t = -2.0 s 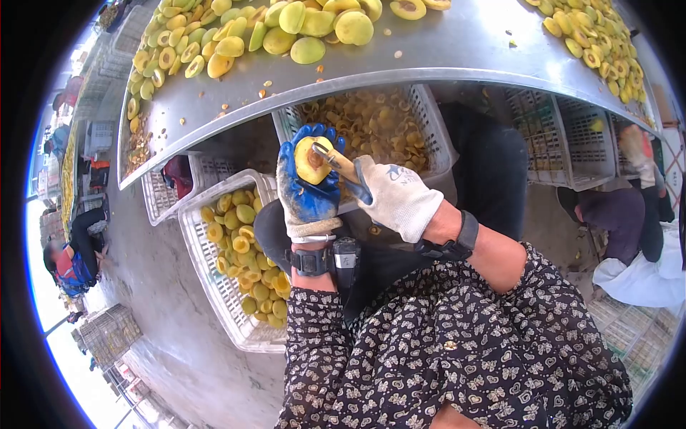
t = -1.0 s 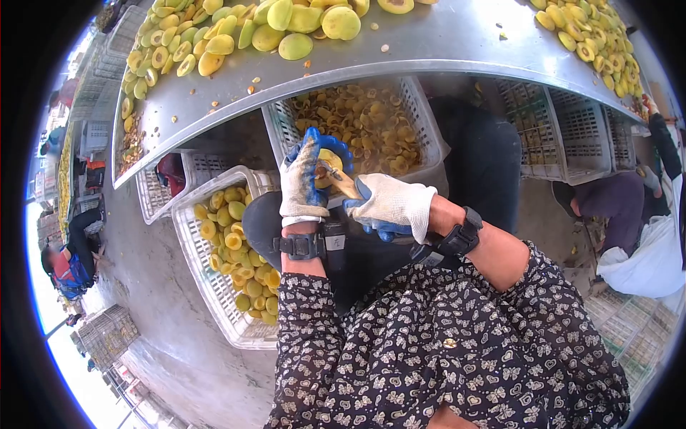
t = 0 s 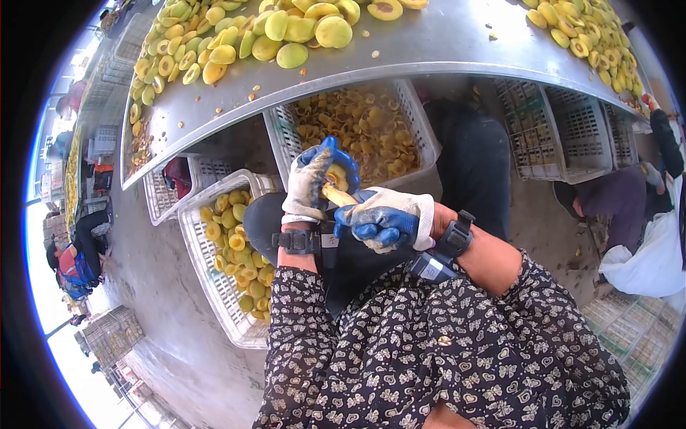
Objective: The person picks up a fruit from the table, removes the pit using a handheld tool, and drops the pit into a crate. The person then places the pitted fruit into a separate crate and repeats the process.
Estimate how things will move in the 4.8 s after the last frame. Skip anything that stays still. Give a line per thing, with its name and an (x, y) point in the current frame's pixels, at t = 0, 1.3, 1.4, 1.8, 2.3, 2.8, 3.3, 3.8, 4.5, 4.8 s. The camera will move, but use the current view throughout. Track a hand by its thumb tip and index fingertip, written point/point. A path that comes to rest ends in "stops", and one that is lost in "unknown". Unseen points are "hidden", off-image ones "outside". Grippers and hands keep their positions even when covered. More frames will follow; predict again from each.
wooden-handled pitting tool: (339, 196) (381, 163) (384, 161) (351, 137) (316, 174) (335, 189) (342, 184) (344, 188) (330, 192) (375, 167)
yellow-green peach half: (292, 55) (291, 46) (276, 39) (283, 144) (300, 166) (322, 176) (331, 175) (330, 169) (305, 164) hidden
left hand: (330, 140)/(343, 161) (305, 51)/(278, 44) (282, 40)/(276, 45) (245, 139)/(278, 114) (267, 153)/(296, 140) (304, 146)/(326, 156) (315, 143)/(335, 157) (313, 140)/(333, 150) (277, 139)/(298, 140) (192, 205)/(196, 204)
right hand: (351, 209)/(343, 220) (387, 178)/(392, 175) (389, 177)/(395, 176) (355, 164)/(369, 168) (334, 202)/(340, 188) (332, 210)/(343, 219) (350, 199)/(352, 213) (358, 196)/(350, 220) (345, 213)/(349, 215) (376, 182)/(387, 186)

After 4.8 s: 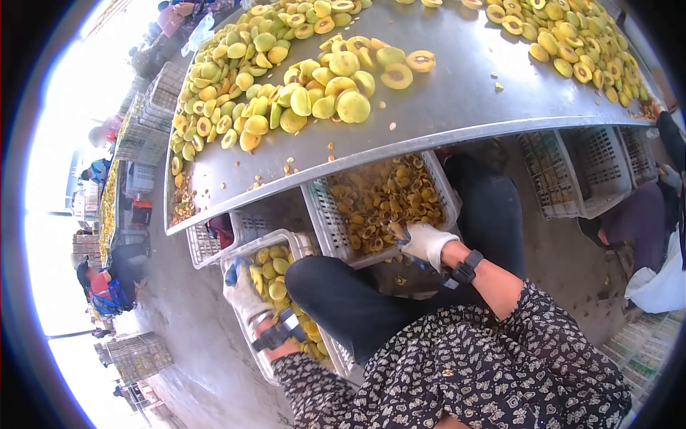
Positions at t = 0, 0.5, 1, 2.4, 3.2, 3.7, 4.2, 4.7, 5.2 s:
wooden-handled pitting tool: (398, 231) (404, 233) (405, 230) (358, 239) (371, 256) (372, 262) (369, 250) (414, 228) (409, 219)
yellow-green peach half: (300, 101) (302, 92) (291, 131) (346, 230) (368, 241) (368, 244) (343, 232) hidden hidden
left hand: (237, 261)/(241, 259) (321, 86)/(296, 84) (280, 132)/(278, 126) (319, 215)/(341, 210) (358, 215)/(374, 226) (356, 214)/(370, 224) (321, 211)/(339, 210) (263, 203)/(249, 197) (338, 134)/(314, 122)
right hand: (399, 245)/(410, 247) (408, 250)/(411, 243) (405, 246)/(412, 248) (369, 266)/(375, 255) (383, 269)/(379, 280) (384, 269)/(373, 286) (386, 260)/(383, 276) (422, 245)/(422, 235) (412, 238)/(421, 234)

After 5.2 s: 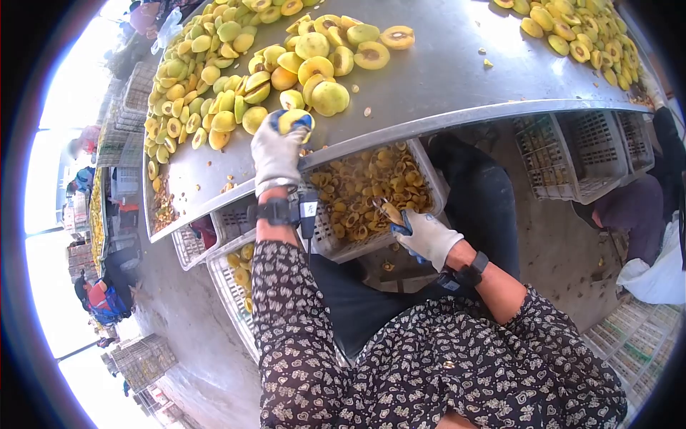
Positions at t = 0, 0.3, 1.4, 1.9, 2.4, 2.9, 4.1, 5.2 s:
wooden-handled pitting tool: (391, 212) (359, 186) (348, 251) (350, 249) (353, 257) (351, 261) (351, 248) (350, 236)
yellow-green peach half: (295, 124) (329, 200) (331, 240) (333, 240) (339, 244) (339, 243) (344, 226) (326, 226)
left hand: (307, 125)/(282, 114) (311, 195)/(318, 187) (299, 228)/(321, 217) (303, 223)/(325, 217) (315, 224)/(335, 223) (312, 219)/(337, 223) (324, 196)/(341, 205) (294, 204)/(311, 210)
right hand: (395, 234)/(405, 228) (352, 216)/(358, 217) (364, 278)/(367, 262) (369, 271)/(375, 262) (356, 282)/(364, 282) (351, 284)/(360, 286) (363, 256)/(362, 271) (358, 258)/(367, 247)

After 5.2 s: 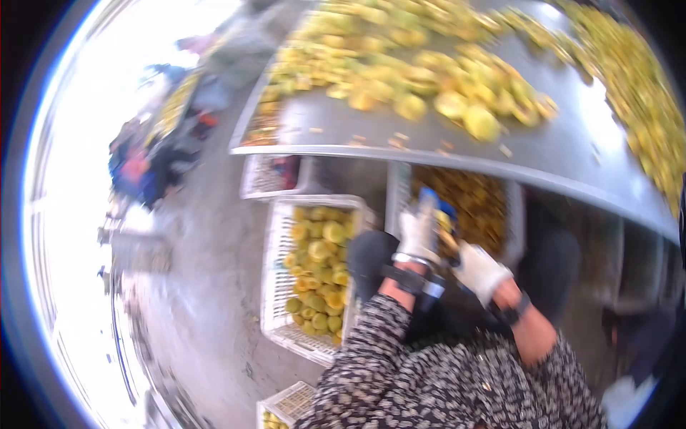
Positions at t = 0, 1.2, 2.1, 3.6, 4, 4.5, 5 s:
wooden-handled pitting tool: (450, 242) (478, 241) (507, 186) (451, 236) (440, 253) (434, 245) (434, 243)
yellow-green peach half: (450, 105) (450, 105) (461, 152) (436, 224) (434, 237) (425, 229) (428, 230)
left hand: (431, 188)/(437, 202) (382, 143)/(375, 133) (459, 145)/(454, 141) (424, 211)/(439, 201) (417, 210)/(436, 216) (408, 207)/(416, 214) (414, 210)/(420, 217)
right hand: (449, 263)/(457, 259) (481, 254)/(484, 253) (496, 203)/(495, 201) (450, 264)/(460, 253) (445, 278)/(451, 270) (433, 266)/(442, 255) (432, 270)/(442, 256)

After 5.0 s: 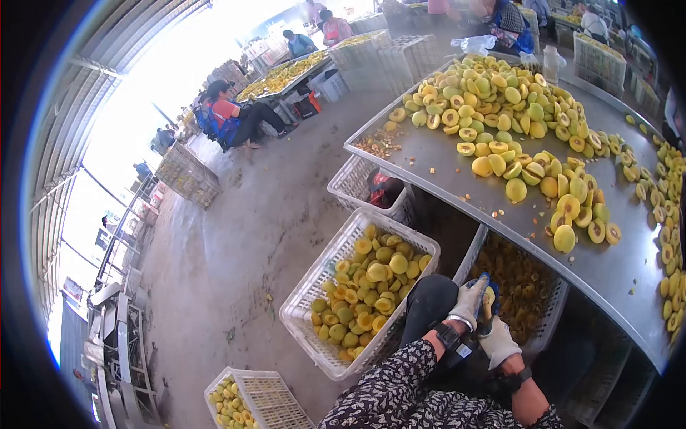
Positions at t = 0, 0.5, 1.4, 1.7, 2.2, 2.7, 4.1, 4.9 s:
left hand: (487, 274)/(487, 283) (485, 276)/(485, 283) (499, 282)/(499, 286) (486, 266)/(487, 273) (485, 272)/(487, 279) (483, 269)/(493, 277) (485, 268)/(500, 277) (496, 282)/(498, 293)
right hand: (475, 330)/(487, 323) (473, 330)/(484, 322) (486, 333)/(499, 329) (477, 324)/(489, 318) (476, 323)/(477, 319) (493, 326)/(494, 324) (491, 327)/(497, 326) (477, 337)/(477, 339)

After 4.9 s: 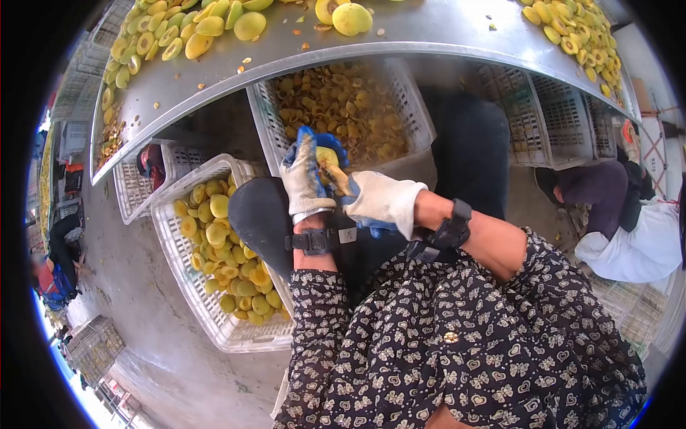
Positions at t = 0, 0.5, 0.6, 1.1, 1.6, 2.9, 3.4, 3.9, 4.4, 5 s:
wooden-handled pitting tool: (339, 179) (332, 176) (332, 177) (343, 173) (359, 148) (399, 147) (380, 132) (396, 102) (389, 167) (386, 168)
yellow-green peach half: (326, 162) (321, 157) (323, 157) (338, 157) (301, 148) hidden hidden hidden hidden hidden
large yellow peach half: (352, 19) (352, 19) (352, 19) (352, 19) (352, 19) (311, 2) (277, 119) (277, 124) stops
peach pit with yellow flesh: hidden hidden hidden hidden (343, 125) hidden (368, 119) (388, 80) hidden hidden
left hand: (303, 132)/(319, 139) (299, 132)/(309, 141) (301, 133)/(310, 143) (325, 123)/(337, 140) (266, 121)/(294, 118) outside (242, 106)/(279, 87) (247, 112)/(278, 95) stops
right hand: (343, 209)/(346, 207) (335, 201)/(345, 204) (330, 203)/(343, 206) (356, 185)/(353, 190) (362, 179)/(357, 186) (410, 157)/(405, 144) (390, 152)/(399, 139) (396, 127)/(405, 125) (393, 159)/(382, 177) (390, 167)/(377, 186)

